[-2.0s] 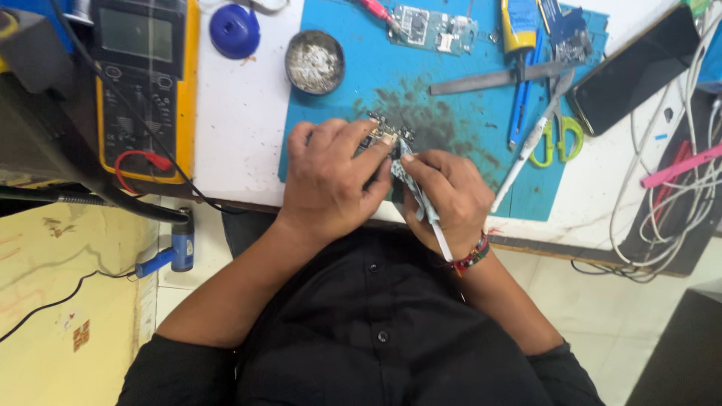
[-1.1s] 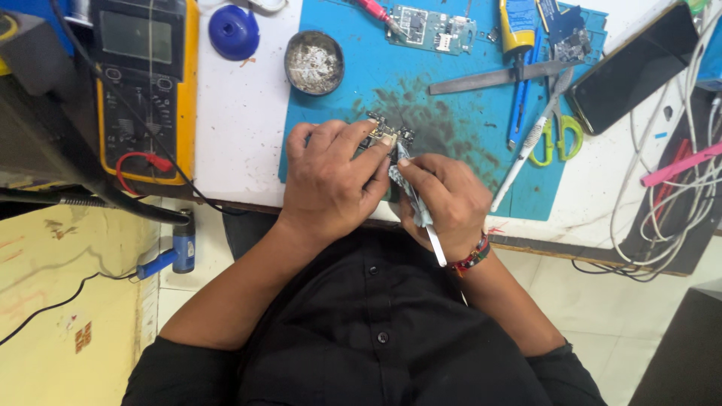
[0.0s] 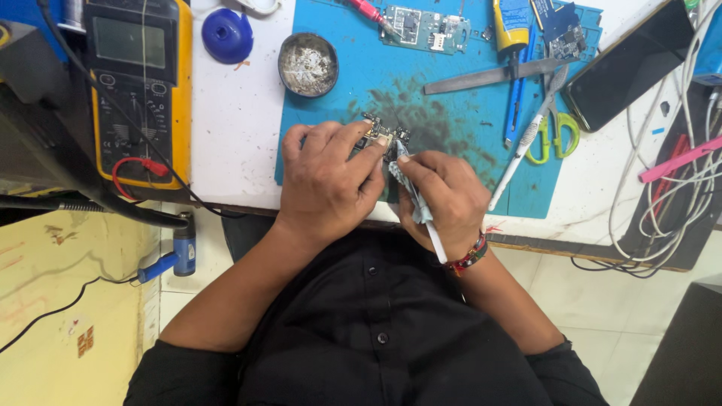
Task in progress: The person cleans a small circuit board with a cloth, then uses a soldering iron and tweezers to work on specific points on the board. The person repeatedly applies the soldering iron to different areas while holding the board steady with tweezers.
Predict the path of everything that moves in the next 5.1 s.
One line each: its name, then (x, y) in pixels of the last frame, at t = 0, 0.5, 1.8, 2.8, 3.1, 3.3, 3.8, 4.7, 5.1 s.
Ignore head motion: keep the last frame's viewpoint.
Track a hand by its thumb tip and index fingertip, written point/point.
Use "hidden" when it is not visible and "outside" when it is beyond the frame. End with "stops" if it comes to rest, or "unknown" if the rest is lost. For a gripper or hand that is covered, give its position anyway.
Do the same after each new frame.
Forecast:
stained grey-blue cloth: (411, 192) (410, 193) (409, 194) (409, 195) (410, 195) (456, 211) (428, 271) (276, 143) (233, 126)
metal tweezers: (424, 214) (425, 217) (421, 216) (420, 215) (423, 211) (462, 211) (440, 270) (236, 151) (186, 123)
left hand: (379, 164)/(381, 145) (378, 165)/(380, 146) (377, 167)/(381, 144) (377, 166)/(380, 146) (377, 168)/(382, 148) (380, 174)/(384, 149) (385, 256)/(408, 223) (313, 134)/(299, 120) (275, 115)/(266, 105)
right hand: (409, 183)/(405, 160) (407, 185)/(403, 162) (404, 189)/(398, 165) (404, 183)/(401, 162) (406, 181)/(405, 164) (424, 169)/(438, 164) (389, 259)/(411, 235) outside unknown

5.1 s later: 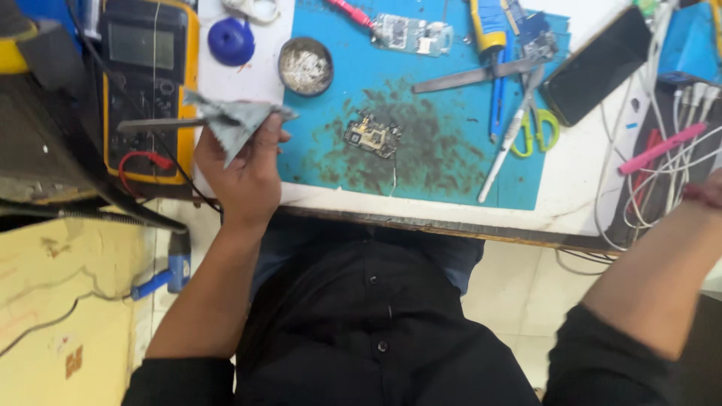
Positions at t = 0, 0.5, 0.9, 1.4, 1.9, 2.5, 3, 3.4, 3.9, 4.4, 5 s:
stained grey-blue cloth: (237, 124) (243, 122) (331, 139) (447, 120) (446, 57) stops
metal tweezers: (194, 122) (213, 134) (280, 178) (194, 151) (239, 97) (239, 97) (275, 136) (339, 165) stops
green soldering iron: hidden (406, 150) (389, 150) (504, 130) (496, 120) (480, 122) (469, 130) (441, 200) (431, 200) stops
left hand: (275, 115)/(267, 107) (277, 125)/(278, 119) (314, 164)/(317, 152) (223, 142)/(257, 127) (276, 81)/(266, 70) (275, 80)/(268, 73) (313, 123)/(313, 116) (368, 158)/(366, 144) stops

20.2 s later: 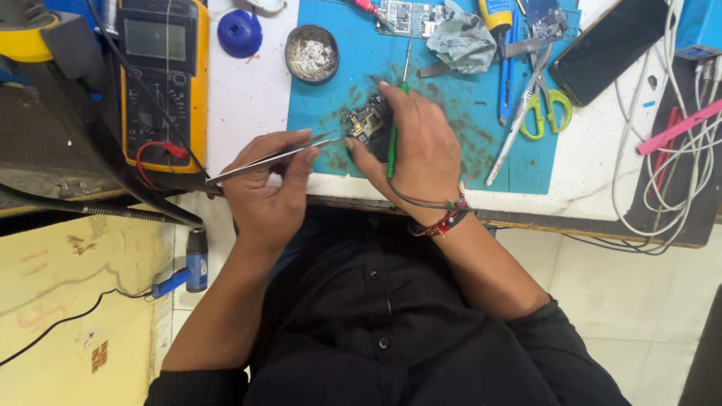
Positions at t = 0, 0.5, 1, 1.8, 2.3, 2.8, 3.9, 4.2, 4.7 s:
metal tweezers: (274, 158) (310, 117) (328, 115) (325, 116) (323, 117) (323, 117) (316, 114) stops
green soldering iron: (398, 113) (445, 156) (432, 156) (432, 155) (431, 155) stops
left hand: (315, 149)/(306, 133) (348, 110)/(346, 98) (360, 107)/(359, 95) (359, 108)/(356, 96) (357, 108)/(355, 96) (357, 108)/(354, 96) (354, 106)/(350, 94) stops
right hand: (354, 145)/(388, 86) (429, 141)/(432, 122) (417, 148)/(427, 140) (417, 147)/(426, 140) (415, 147)/(425, 140) stops

